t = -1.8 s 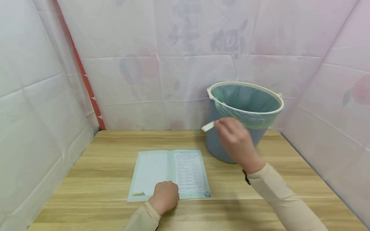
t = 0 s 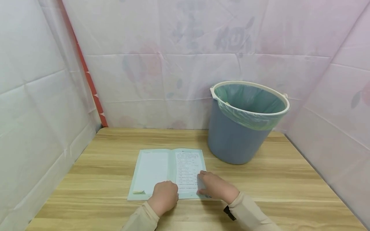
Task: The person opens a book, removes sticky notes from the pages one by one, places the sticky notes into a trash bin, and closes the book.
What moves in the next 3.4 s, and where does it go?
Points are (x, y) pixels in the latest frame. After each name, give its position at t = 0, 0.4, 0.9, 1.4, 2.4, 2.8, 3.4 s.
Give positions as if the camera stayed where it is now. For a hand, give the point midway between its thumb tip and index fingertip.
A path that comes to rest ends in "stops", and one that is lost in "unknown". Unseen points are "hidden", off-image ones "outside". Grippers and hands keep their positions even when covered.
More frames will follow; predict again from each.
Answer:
left hand: (179, 200) (178, 198) (143, 176) (139, 170) (139, 169) (139, 171) (161, 158)

